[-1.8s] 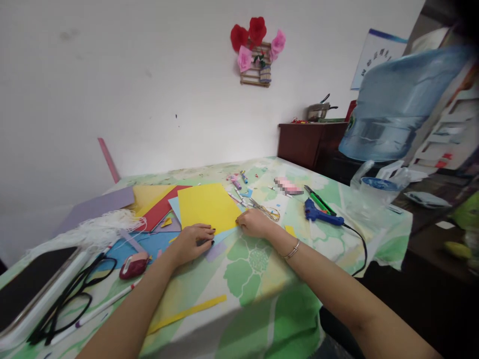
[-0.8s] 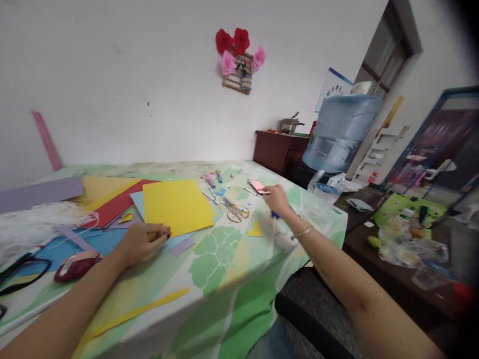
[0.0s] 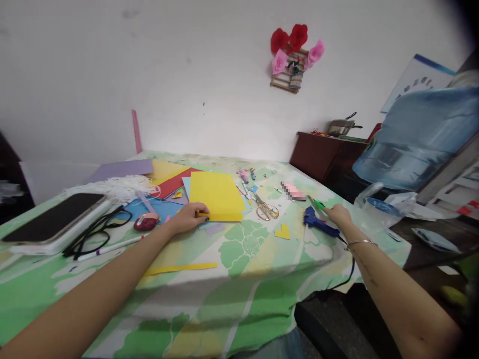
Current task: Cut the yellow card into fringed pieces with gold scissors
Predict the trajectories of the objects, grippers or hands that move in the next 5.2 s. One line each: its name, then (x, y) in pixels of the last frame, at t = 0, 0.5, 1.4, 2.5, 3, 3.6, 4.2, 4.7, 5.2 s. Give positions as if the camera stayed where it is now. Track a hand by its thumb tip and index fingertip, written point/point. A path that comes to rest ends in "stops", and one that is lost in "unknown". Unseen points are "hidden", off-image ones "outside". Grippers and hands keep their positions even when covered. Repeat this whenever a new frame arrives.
green utility knife: (321, 207) (319, 217) (303, 251) (299, 257) (300, 260) (299, 262) (298, 261) stops
small yellow card: (223, 207) (238, 223) (245, 240) (248, 235) stops
left hand: (209, 218)/(213, 211) (220, 230)/(225, 223) (255, 237)/(263, 226) (255, 244)/(264, 227) (255, 244)/(263, 227) unknown
right hand: (322, 207)/(325, 204) (319, 224)/(321, 220) (317, 256)/(306, 245) (321, 265)/(305, 251) (326, 270)/(307, 260) (326, 272)/(306, 260) (326, 270)/(307, 260) (320, 268)/(302, 257) (322, 269)/(304, 260)

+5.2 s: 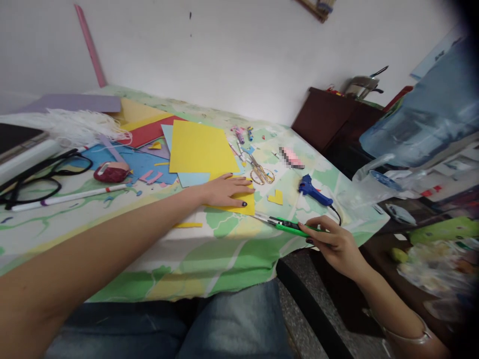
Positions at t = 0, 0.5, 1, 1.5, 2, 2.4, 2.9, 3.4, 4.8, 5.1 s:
green utility knife: (288, 226) (288, 226) (286, 225) (286, 226) (283, 224) (283, 224) (275, 218) (281, 223) stops
right hand: (314, 235)/(297, 226) (311, 235)/(295, 224) (310, 234)/(293, 224) (309, 235)/(293, 226) (306, 232)/(290, 224) (307, 231)/(290, 223) (297, 223)/(281, 216) (304, 231)/(288, 222) (302, 232)/(285, 224) (303, 234)/(286, 226)

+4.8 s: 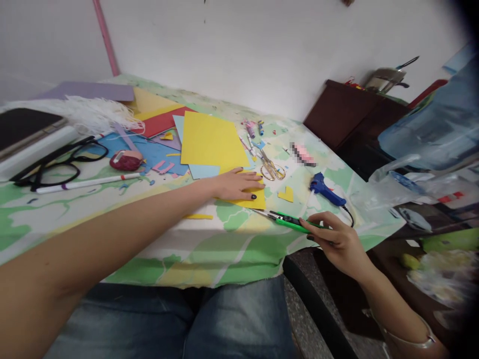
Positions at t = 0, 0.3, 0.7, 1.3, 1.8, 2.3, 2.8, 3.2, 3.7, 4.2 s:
green utility knife: (290, 221) (291, 223) (289, 223) (286, 221) (287, 219) (285, 220) (284, 221) (282, 221) (279, 219) (278, 220)
right hand: (314, 231)/(297, 221) (315, 233)/(297, 224) (314, 233)/(297, 222) (311, 230)/(293, 221) (312, 228)/(295, 219) (310, 228)/(292, 218) (310, 233)/(293, 221) (308, 232)/(290, 221) (304, 230)/(286, 219) (302, 229)/(285, 218)

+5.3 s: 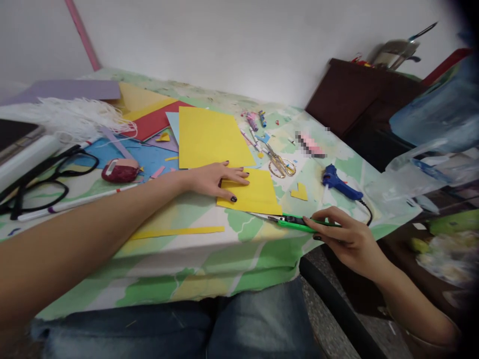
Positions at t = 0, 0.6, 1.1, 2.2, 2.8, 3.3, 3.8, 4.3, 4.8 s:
green utility knife: (292, 222) (290, 223) (290, 224) (286, 222) (284, 222) (283, 222) (292, 228) (332, 222) (326, 225)
small yellow card: (251, 190) (250, 191) (251, 192) (249, 191) (249, 191) (249, 191) (248, 191) (258, 190) (260, 196)
left hand: (236, 200)/(252, 183) (236, 200)/(251, 185) (231, 199)/(250, 200) (218, 207)/(250, 202) (217, 207)/(250, 202) (217, 207)/(250, 202) (221, 206)/(253, 198) (241, 207)/(255, 197) (256, 221)/(259, 215)
right hand: (321, 231)/(302, 221) (319, 233)/(300, 223) (319, 231)/(299, 223) (317, 230)/(296, 223) (314, 230)/(293, 223) (311, 231)/(289, 224) (324, 239)/(307, 225) (350, 240)/(344, 223) (348, 241)/(340, 225)

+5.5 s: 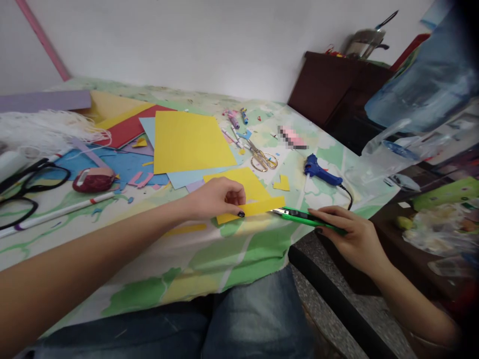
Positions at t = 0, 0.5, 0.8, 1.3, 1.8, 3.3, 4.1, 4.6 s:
green utility knife: (304, 217) (283, 220) (281, 221) (279, 221) (277, 223) (319, 194) (340, 156) (331, 153)
small yellow card: (243, 187) (241, 190) (239, 196) (239, 193) (239, 195) (243, 194) (215, 162) (154, 167)
short yellow card strip: (253, 209) (251, 206) hidden hidden hidden hidden (232, 158) (138, 131)
left hand: (243, 212)/(240, 209) (239, 209)/(238, 208) (223, 211)/(242, 198) (217, 209)/(238, 214) (215, 207)/(242, 209) (229, 209)/(243, 198) (214, 163)/(211, 173) (142, 131)/(138, 138)
right hand: (321, 224)/(308, 211) (310, 224)/(294, 217) (311, 226)/(293, 221) (309, 226)/(291, 220) (308, 227)/(289, 221) (338, 211)/(330, 197) (341, 167)/(345, 162) (329, 154)/(328, 152)

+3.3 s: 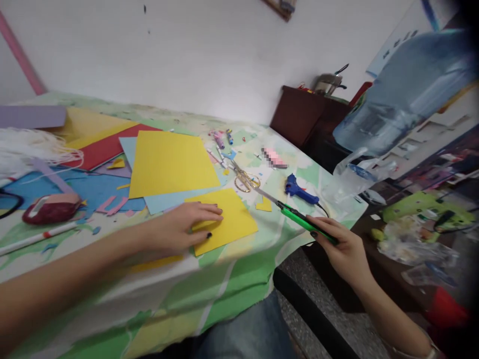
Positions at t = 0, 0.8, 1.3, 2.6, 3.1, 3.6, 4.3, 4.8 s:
green utility knife: (296, 216) (314, 177) (306, 175) stops
small yellow card: (224, 219) (193, 191) (128, 194) (127, 182) stops
short yellow card strip: hidden (213, 184) (113, 155) (165, 157) (165, 169) (173, 171) (193, 186) (173, 206)
gold scissors: (242, 177) (242, 177) (242, 177) (245, 153) (192, 161) (211, 163) (211, 168) (204, 182)
left hand: (210, 234)/(225, 221) (193, 190)/(191, 198) (119, 155)/(113, 161) (149, 163)/(149, 166) (157, 172)/(154, 168) (166, 176)/(164, 169) (189, 193)/(188, 196) (193, 180)/(192, 184)
right hand: (315, 231)/(307, 218) (317, 187)/(320, 182) (305, 176)/(304, 173) (242, 161)/(244, 158) (194, 170)/(193, 157) (210, 165)/(204, 164) (194, 170)/(203, 175) (182, 186)/(196, 187)

